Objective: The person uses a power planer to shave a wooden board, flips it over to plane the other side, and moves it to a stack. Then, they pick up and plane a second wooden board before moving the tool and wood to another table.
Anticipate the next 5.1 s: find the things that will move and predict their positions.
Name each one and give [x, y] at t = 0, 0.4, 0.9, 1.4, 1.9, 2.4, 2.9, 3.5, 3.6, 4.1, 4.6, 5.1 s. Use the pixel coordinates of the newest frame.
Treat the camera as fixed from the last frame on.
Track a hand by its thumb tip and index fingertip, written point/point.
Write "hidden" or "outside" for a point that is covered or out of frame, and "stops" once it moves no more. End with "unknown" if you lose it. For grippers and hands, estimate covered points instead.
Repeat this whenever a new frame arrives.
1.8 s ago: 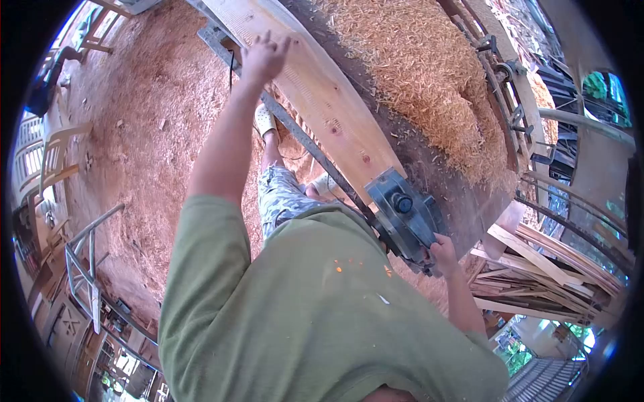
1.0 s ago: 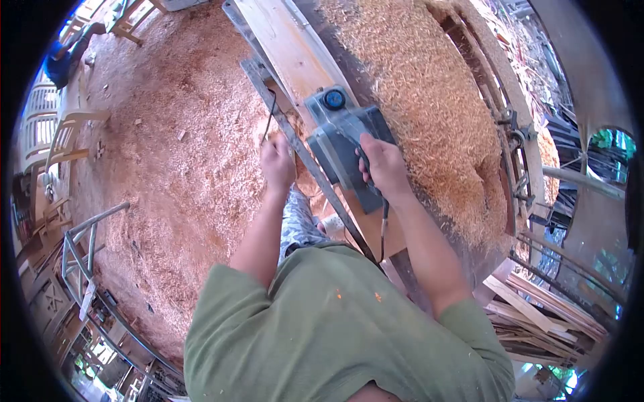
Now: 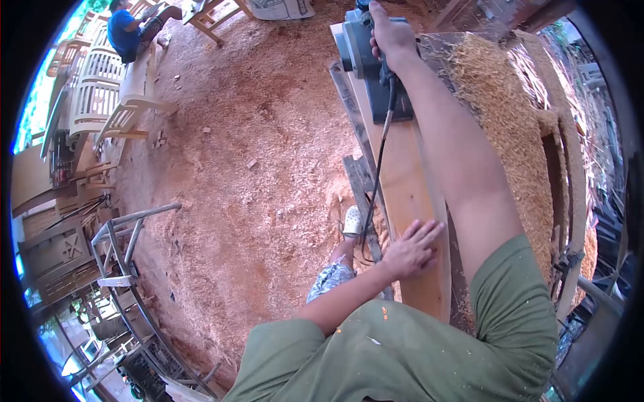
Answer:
blue-grey electric planer: [374, 58] [357, 42] [405, 227] [419, 366] [446, 394] [458, 377] [461, 374] [461, 377] [461, 377] [467, 368] stops
long pale wooden board: [404, 176] [404, 176] [404, 176] [404, 176] [404, 176] [405, 212] [394, 216] [403, 215] [396, 221] [311, 229] [345, 256] [354, 283]
left hand: [433, 261]/[426, 255] [435, 262]/[426, 254] [334, 288]/[327, 293] [318, 288]/[316, 290] [398, 309]/[398, 312] [421, 354]/[416, 350] [429, 352]/[425, 340] [421, 352]/[420, 342] [411, 356]/[411, 347] [281, 356]/[278, 341] [263, 347]/[258, 338] [226, 266]/[226, 265]
right hand: [375, 2]/[374, 33] outside/[351, 15] [418, 223]/[407, 232] [424, 381]/[419, 384] [464, 401]/[454, 398] [475, 386]/[465, 381] [475, 385]/[465, 381] [475, 387]/[465, 383] [475, 387]/[465, 383] [476, 383]/[483, 383] [431, 275]/[426, 256] [485, 323]/[493, 318]

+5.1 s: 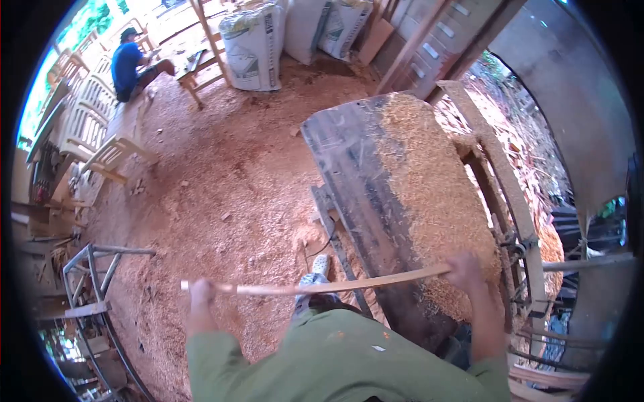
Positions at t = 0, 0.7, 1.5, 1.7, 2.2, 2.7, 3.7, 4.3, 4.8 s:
blue-grey electric planer: [458, 344] [458, 344] [450, 360] [438, 366] [393, 362] [392, 355] [378, 297] [364, 238] [356, 185]
long pale wooden board: [327, 287] [376, 226] [376, 259] [376, 263] [371, 227] stops
left hand: [212, 285]/[212, 285] [383, 236]/[379, 226] [369, 300]/[369, 307] [359, 277]/[361, 282] [386, 226]/[371, 215] [392, 233]/[382, 223] [366, 209]/[363, 212] [400, 318]/[398, 314] [400, 282]/[407, 272]
right hand: [442, 275]/[447, 270] [415, 312]/[416, 318] [468, 361]/[455, 362] [452, 375]/[440, 374] [401, 383]/[397, 384] [399, 378]/[396, 379] [389, 301]/[382, 311] [375, 220]/[369, 238] [360, 159]/[357, 180]

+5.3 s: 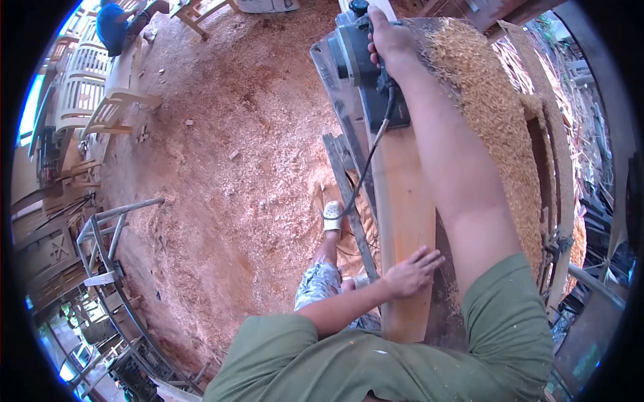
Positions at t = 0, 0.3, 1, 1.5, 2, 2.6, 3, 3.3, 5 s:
blue-grey electric planer: [372, 62] [364, 29] [385, 73] [406, 125] [413, 360] [417, 363] [422, 352] [428, 324] [396, 48]
long pale wooden board: [402, 176] [402, 176] [402, 176] [402, 176] [402, 176] [392, 216] [393, 217] [400, 215] [404, 156]
right hand: [369, 11]/[370, 38] outside unknown

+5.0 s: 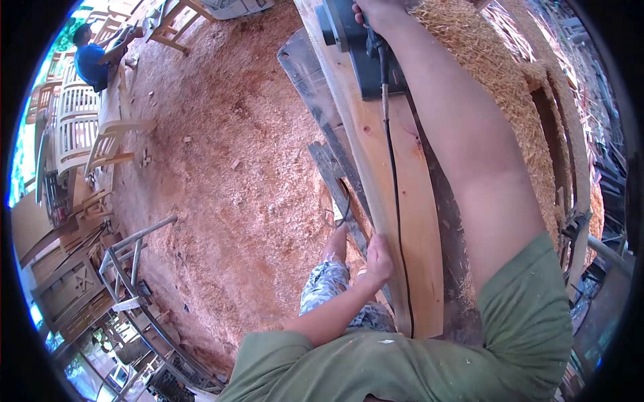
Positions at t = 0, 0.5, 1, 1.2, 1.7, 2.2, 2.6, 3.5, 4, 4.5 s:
blue-grey electric planer: [364, 38] [348, 15] outside [345, 22] [432, 321] outside outside [436, 397] [439, 386] [451, 381]
long pale wooden board: [392, 161] [387, 147] [382, 132] [383, 154] [401, 244] [412, 284] [409, 323] [426, 265] [429, 281] [447, 360]

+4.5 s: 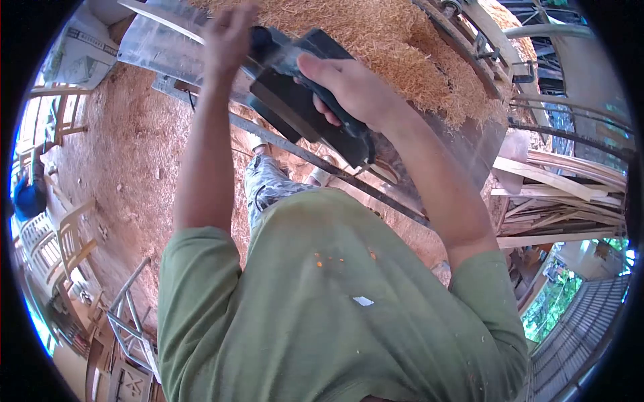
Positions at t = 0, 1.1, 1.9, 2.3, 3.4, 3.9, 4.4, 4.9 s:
blue-grey electric planer: [310, 92] [427, 202] [264, 72] [157, 22] [195, 24] [124, 3] outside [132, 10]
long pale wooden board: [254, 66] [263, 81] [196, 53] [196, 53] [196, 53] [211, 40] [186, 24] [174, 38]
left hand: [259, 13]/[257, 19] [234, 32]/[218, 30] [155, 69]/[163, 72] [161, 156]/[169, 157] [143, 56]/[156, 60] [263, 61]/[266, 58] [265, 64]/[269, 66] [217, 41]/[228, 47]
right hand: [307, 62]/[312, 95] [455, 225]/[450, 231] [273, 45]/[281, 76] outside/[157, 8] [205, 4]/[221, 31] outside unknown

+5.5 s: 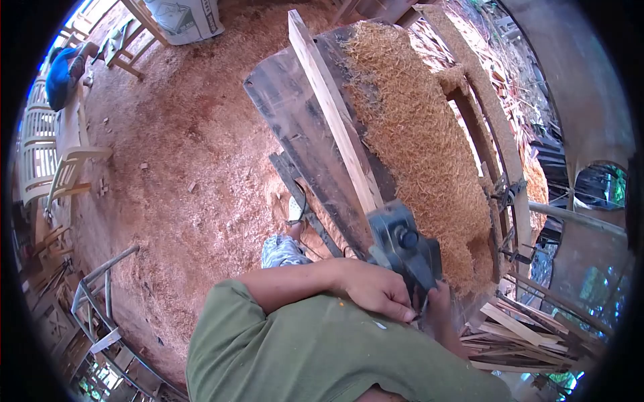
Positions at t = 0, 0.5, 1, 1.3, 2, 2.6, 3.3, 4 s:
blue-grey electric planer: [406, 253] [348, 116] [306, 24] [313, 42] [414, 285] [442, 366] [438, 317] [436, 312]
long pale wooden board: [357, 171] [370, 207] [344, 129] [346, 135] [329, 143] [329, 143] [357, 264] [345, 257]
left hand: [409, 318]/[404, 322] [399, 269]/[395, 264] [400, 266]/[397, 260] [404, 264]/[401, 261] [221, 252]/[241, 258] [347, 282]/[344, 269] [373, 319]/[374, 308] [345, 314]/[346, 308]
right hand: [433, 290]/[416, 288] [371, 91]/[361, 119] outside outside/[316, 16] [430, 294]/[413, 293] [462, 369]/[450, 372] [460, 316]/[448, 315] [454, 313]/[451, 308]

